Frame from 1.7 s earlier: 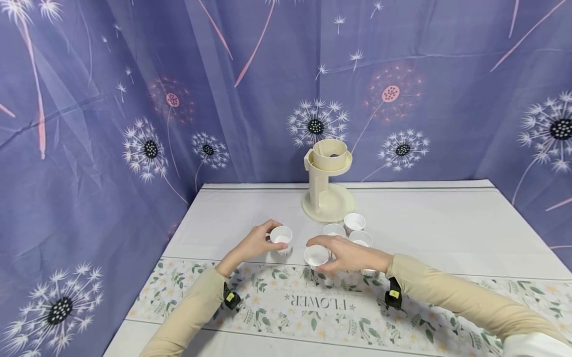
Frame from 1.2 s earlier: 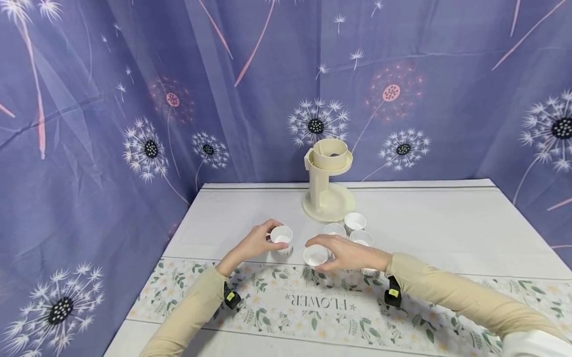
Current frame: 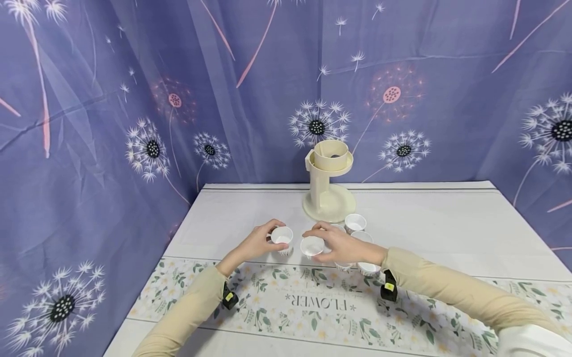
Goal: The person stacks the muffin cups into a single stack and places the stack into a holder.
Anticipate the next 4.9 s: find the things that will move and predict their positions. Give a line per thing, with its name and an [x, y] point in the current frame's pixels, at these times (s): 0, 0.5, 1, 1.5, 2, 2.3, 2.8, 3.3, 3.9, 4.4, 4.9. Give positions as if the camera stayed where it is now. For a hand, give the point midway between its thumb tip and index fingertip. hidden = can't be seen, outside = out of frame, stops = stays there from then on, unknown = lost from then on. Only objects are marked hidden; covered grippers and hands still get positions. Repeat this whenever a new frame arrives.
white muffin cup: [312, 247] [307, 242] [303, 237] [299, 233] [294, 232] [289, 230] [284, 230] [282, 231] [281, 235] stops
right hand: [311, 247] [306, 242] [303, 234] [298, 230] [294, 230] [290, 229] [285, 229] [286, 229] [292, 231] [306, 232] [318, 228]

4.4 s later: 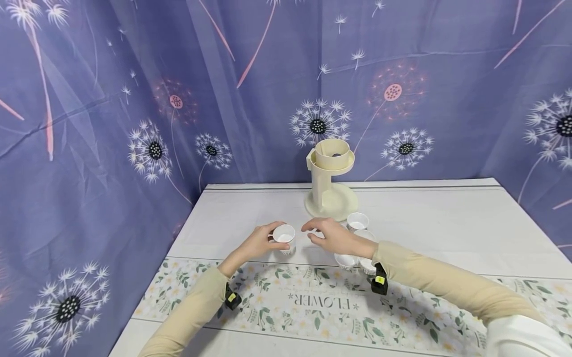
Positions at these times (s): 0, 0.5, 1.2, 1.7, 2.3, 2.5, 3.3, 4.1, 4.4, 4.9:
right hand: [308, 232] [320, 227] [332, 220] [336, 218] [340, 217] [341, 219] [340, 231] [337, 231] [336, 229] [333, 229]

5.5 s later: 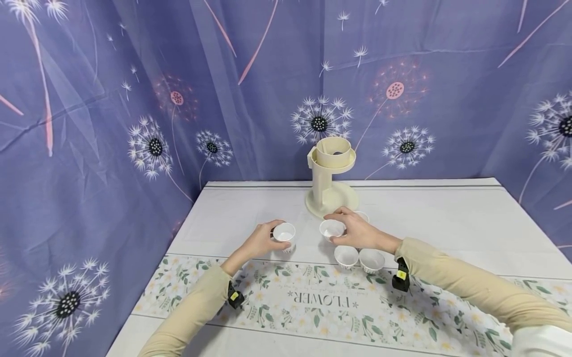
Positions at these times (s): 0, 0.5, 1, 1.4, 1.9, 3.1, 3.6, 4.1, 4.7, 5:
white muffin cup: [332, 229] [327, 230] [324, 230] [323, 230] [321, 230] [314, 229] [311, 230] [309, 225] [303, 223] [302, 221]
right hand: [330, 228] [327, 229] [324, 228] [323, 229] [321, 229] [314, 228] [312, 228] [310, 224] [305, 222] [304, 220]

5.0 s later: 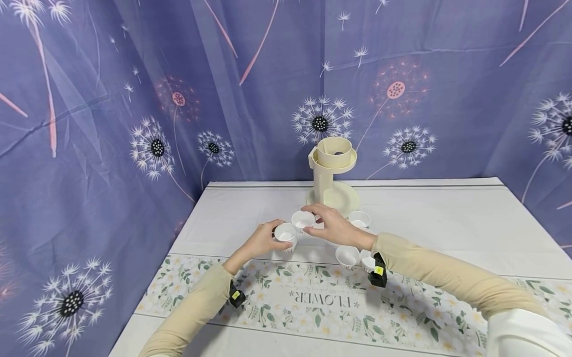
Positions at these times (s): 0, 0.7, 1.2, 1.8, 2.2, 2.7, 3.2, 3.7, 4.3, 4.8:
white muffin cup: [303, 221] [295, 223] [287, 226] [284, 230] stops
right hand: [305, 219] [297, 222] [290, 224] [291, 229] [295, 233] [299, 229] [313, 222] [324, 220] [340, 217] [350, 212]

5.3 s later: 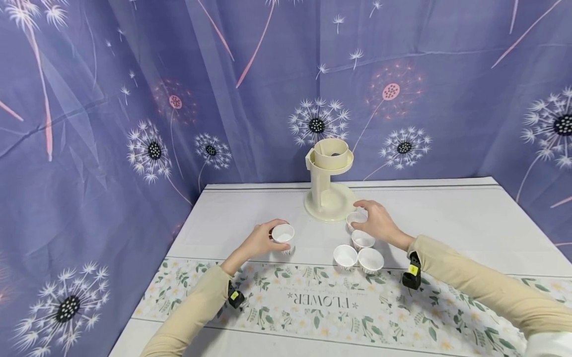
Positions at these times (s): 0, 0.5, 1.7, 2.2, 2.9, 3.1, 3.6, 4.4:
white muffin cup: [356, 220] [355, 220] [353, 219] [350, 215] [347, 210] [347, 211] [344, 212] [337, 215]
right hand: [356, 214] [359, 218] [357, 218] [353, 213] [348, 208] [348, 209] [345, 212] [339, 213]

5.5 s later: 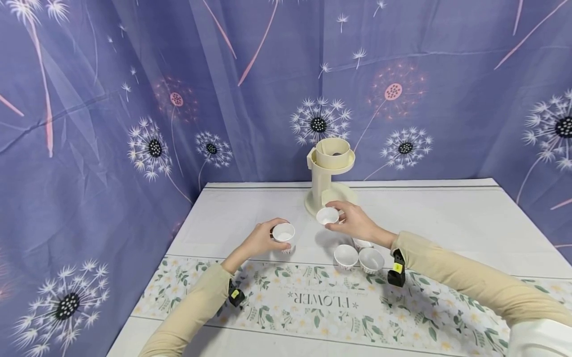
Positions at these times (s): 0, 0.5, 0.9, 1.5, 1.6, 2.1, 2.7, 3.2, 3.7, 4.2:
white muffin cup: [328, 216] [322, 219] [317, 220] [311, 219] [309, 219] [301, 220] [291, 224] [287, 225] [284, 228] [284, 231]
right hand: [329, 215] [324, 218] [319, 219] [314, 217] [312, 217] [305, 220] [295, 224] [291, 224] [291, 226] [295, 230]

